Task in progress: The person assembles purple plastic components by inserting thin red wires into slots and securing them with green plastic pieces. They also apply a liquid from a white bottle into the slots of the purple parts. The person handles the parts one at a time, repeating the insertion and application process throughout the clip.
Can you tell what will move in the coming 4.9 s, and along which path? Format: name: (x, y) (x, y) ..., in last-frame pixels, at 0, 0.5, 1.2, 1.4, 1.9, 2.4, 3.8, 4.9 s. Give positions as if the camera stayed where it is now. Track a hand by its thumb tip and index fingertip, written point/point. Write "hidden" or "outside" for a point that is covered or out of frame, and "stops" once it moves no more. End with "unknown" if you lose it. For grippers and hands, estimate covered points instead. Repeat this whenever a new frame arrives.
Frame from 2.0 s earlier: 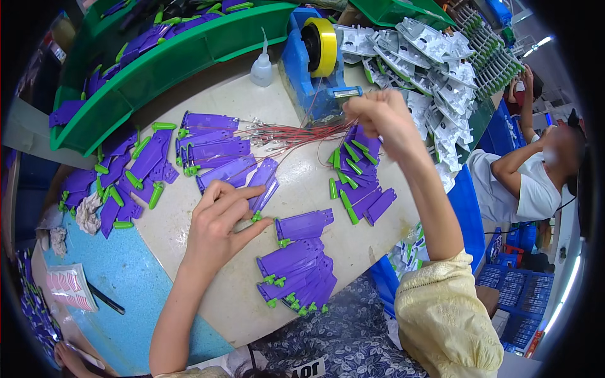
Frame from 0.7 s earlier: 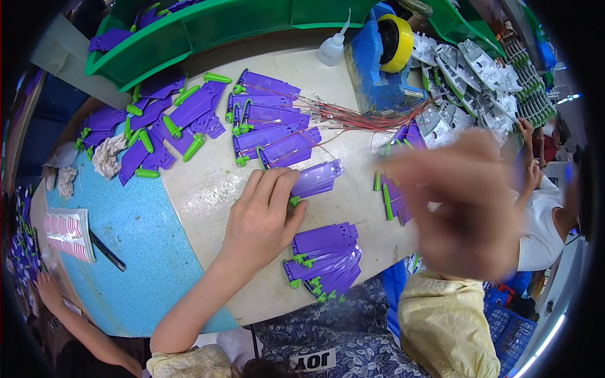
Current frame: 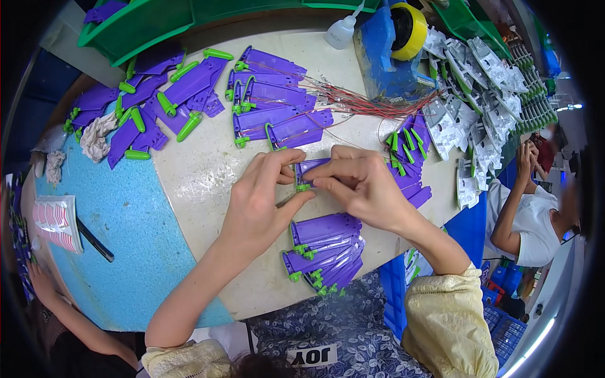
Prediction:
purple plastic wing with green tip: (314, 172) (315, 156) (317, 152) (315, 152) (318, 152) (296, 170) (297, 123) (297, 123)
purple plastic wing with green tip: (324, 228) (324, 228) (324, 228) (324, 228) (324, 228) (324, 228) (314, 185) (312, 159)
thin red wire with LED: (321, 180) (323, 161) (339, 133) (336, 132) (334, 140) hidden hidden hidden
thin red wire with LED: hidden hidden hidden hidden hidden hidden (321, 196) (318, 160)
left hand: (308, 195)/(299, 154) (310, 194)/(301, 174) (311, 198)/(287, 185) (308, 194)/(301, 171) (311, 187)/(315, 154) (307, 189)/(300, 145) (312, 206)/(297, 160) (309, 197)/(292, 185)
right hand: (319, 185)/(311, 178) (324, 162)/(325, 161) (435, 84)/(423, 91) (416, 95)/(421, 109) (323, 178)/(310, 163) (302, 175)/(314, 175) (317, 203)/(304, 193) (327, 148)/(332, 148)

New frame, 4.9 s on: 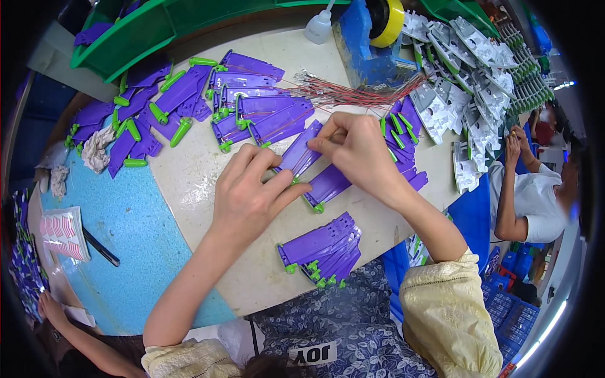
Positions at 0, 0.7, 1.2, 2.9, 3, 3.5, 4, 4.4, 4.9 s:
purple plastic wing with green tip: (301, 153) (303, 147) (303, 151) (276, 140) stops
purple plastic wing with green tip: (328, 185) (328, 185) (328, 185) (304, 177) (303, 178) (305, 178) (304, 160) (305, 158) (303, 153)
thin red wire with LED: (308, 154) (327, 130) (323, 134) (316, 132) (316, 132) (316, 132) hidden hidden hidden
thin red wire with LED: hidden hidden hidden (318, 185) (316, 185) (315, 186) (312, 163) (325, 139) (323, 133)
left hand: (301, 191)/(283, 180) (301, 189)/(292, 169) (303, 183)/(298, 145) (297, 199)/(293, 162) (297, 199)/(292, 161) (303, 199)/(290, 161) (303, 200)/(286, 187) (301, 204)/(281, 190) (303, 200)/(290, 170)
right hand: (316, 141)/(321, 141) (391, 82)/(398, 97) (314, 173)/(297, 167) (311, 190)/(315, 184) (307, 188)/(310, 182) (310, 194)/(300, 188) (312, 164)/(315, 162) (391, 78)/(393, 73) (385, 97)/(390, 110)

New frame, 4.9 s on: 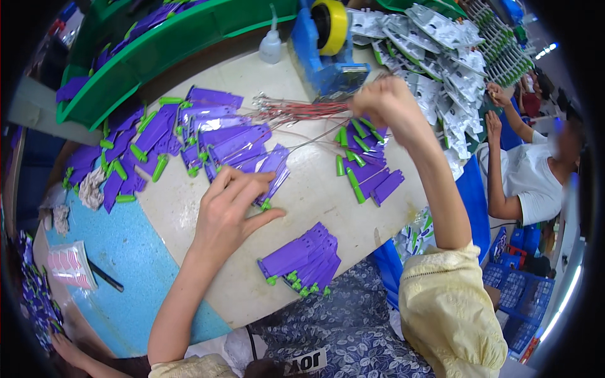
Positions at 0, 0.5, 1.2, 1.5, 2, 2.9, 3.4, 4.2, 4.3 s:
purple plastic wing with green tip: (272, 172) (273, 174) (254, 170) (260, 158) stops
purple plastic wing with green tip: (288, 252) (288, 252) (288, 252) (280, 240) (273, 203) (280, 188) (283, 179) stops
thin red wire with LED: hidden hidden hidden (282, 90) (277, 199) (288, 191) (302, 160) stops
left hand: (279, 216)/(262, 190) (277, 211)/(271, 190) (253, 196)/(244, 178) (274, 261)/(280, 243) (277, 218)/(263, 171) (287, 217)/(268, 195) (285, 219)/(266, 210) (286, 210)/(276, 172) (283, 213)/(274, 193)
right hand: (344, 106)/(351, 118) (293, 178)/(287, 170) (282, 99)/(289, 101) (279, 86)/(284, 83) (279, 194)/(278, 188) (291, 195)/(286, 193) (351, 73)/(358, 65) (293, 202)/(281, 192) (293, 200)/(280, 188)

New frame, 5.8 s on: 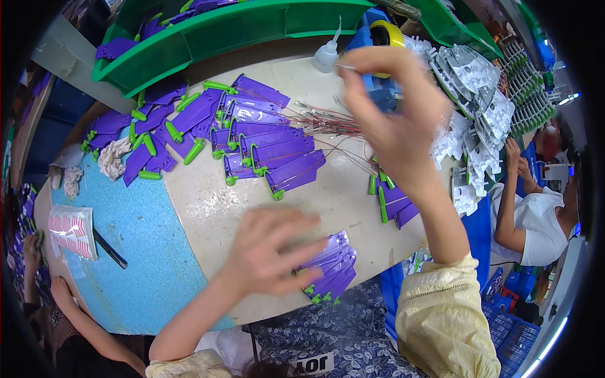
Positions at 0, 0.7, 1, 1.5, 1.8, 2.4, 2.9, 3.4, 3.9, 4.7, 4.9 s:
purple plastic wing with green tip: (320, 253) (315, 204) (317, 205) (315, 203) (314, 201) (324, 183) (321, 182) (320, 184) (301, 177) stops
purple plastic wing with green tip: hidden (320, 241) (320, 241) (320, 241) (320, 241) (320, 241) (320, 241) (320, 241) (320, 241) (320, 241) (316, 211)
thin red wire with LED: (348, 68) (318, 206) (321, 208) (319, 214) (320, 210) (343, 167) (344, 162) (341, 166) (342, 174) hidden hidden
thin red wire with LED: hidden hidden hidden hidden hidden hidden hidden hidden hidden (487, 203) (352, 212)
left hand: (306, 254)/(311, 236) (309, 222)/(306, 186) (308, 220)/(309, 190) (310, 223)/(304, 191) (313, 222)/(307, 191) (316, 220)/(304, 208) (313, 222)/(306, 205) (314, 221)/(314, 196) (296, 236)/(304, 217) (301, 230)/(313, 209) (305, 233)/(311, 211)
right hand: (349, 73)/(360, 68) (317, 203)/(320, 197) (323, 205)/(325, 201) (322, 220)/(315, 213) (323, 211)/(317, 210) (392, 117)/(396, 102) (397, 118)/(404, 128) (337, 196)/(329, 187) (365, 215)/(374, 206) (444, 199)/(456, 204) (355, 211)/(353, 203)

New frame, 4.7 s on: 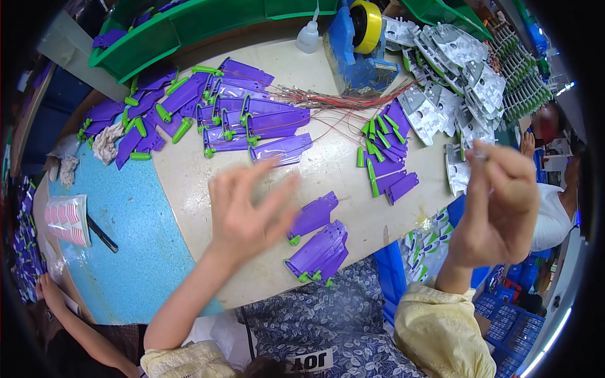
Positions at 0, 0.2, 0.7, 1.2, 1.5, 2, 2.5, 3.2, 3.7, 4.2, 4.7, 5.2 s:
purple plastic wing with green tip: (312, 215) (299, 187) (303, 183) (304, 169) (313, 170) (313, 166) (309, 165) (301, 177) (288, 156) stops
purple plastic wing with green tip: (314, 250) (314, 250) (314, 250) (314, 250) (314, 250) (314, 250) (314, 250) (314, 250) (317, 249) (298, 188) (310, 191) (310, 190)
thin red wire with LED: (477, 156) (335, 182) (307, 189) (313, 171) (326, 147) (332, 153) (327, 154) (329, 157) (330, 159) hidden hidden hidden
thin red wire with LED: hidden hidden hidden hidden hidden hidden hidden hidden (302, 96) (316, 169) (305, 198) (314, 200)
left hand: (285, 207)/(295, 183) (291, 212)/(295, 187) (300, 204)/(288, 159) (306, 206)/(296, 191) (308, 208)/(293, 195) (305, 208)/(287, 200) (304, 202)/(300, 171) (301, 200)/(291, 151) (309, 251)/(305, 231) (289, 213)/(292, 181) (298, 210)/(291, 171) (304, 210)/(291, 172)
right hand: (430, 158)/(443, 158) (340, 183)/(336, 174) (304, 190)/(301, 184) (316, 175)/(323, 176) (330, 139)/(332, 119) (381, 80)/(387, 94) (313, 193)/(303, 182) (312, 169)/(318, 169) (303, 84)/(305, 85) (328, 177)/(334, 173) (307, 194)/(309, 192) (310, 207)/(300, 199)

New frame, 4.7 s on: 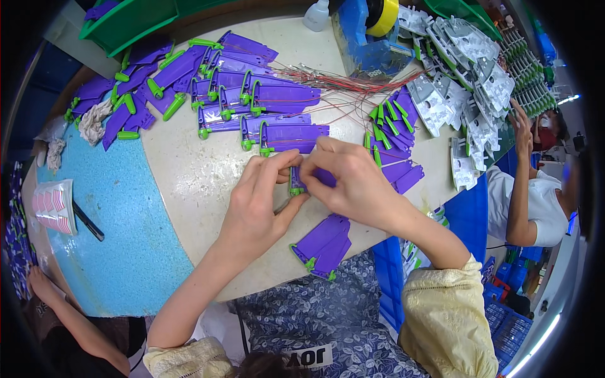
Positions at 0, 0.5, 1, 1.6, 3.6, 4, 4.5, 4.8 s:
purple plastic wing with green tip: (313, 177) (312, 175) (310, 176) (316, 161) (309, 156) (295, 175) (299, 137) (283, 125)
thin red wire with LED: (308, 183) (317, 185) (316, 185) (325, 160) (333, 146) (333, 143) (333, 139) (323, 141)
left hand: (300, 197)/(295, 153) (306, 196)/(295, 154) (305, 199)/(297, 161) (308, 205)/(290, 190) (307, 194)/(310, 162) (309, 195)/(298, 145) (296, 162)/(291, 99) (288, 194)/(287, 149)
right hand: (311, 179)/(313, 177) (313, 194)/(302, 184) (314, 193)/(305, 187) (330, 146)/(337, 147) (342, 139)/(345, 128) (309, 175)/(306, 175) (305, 69)/(305, 67) (317, 36)/(321, 39)

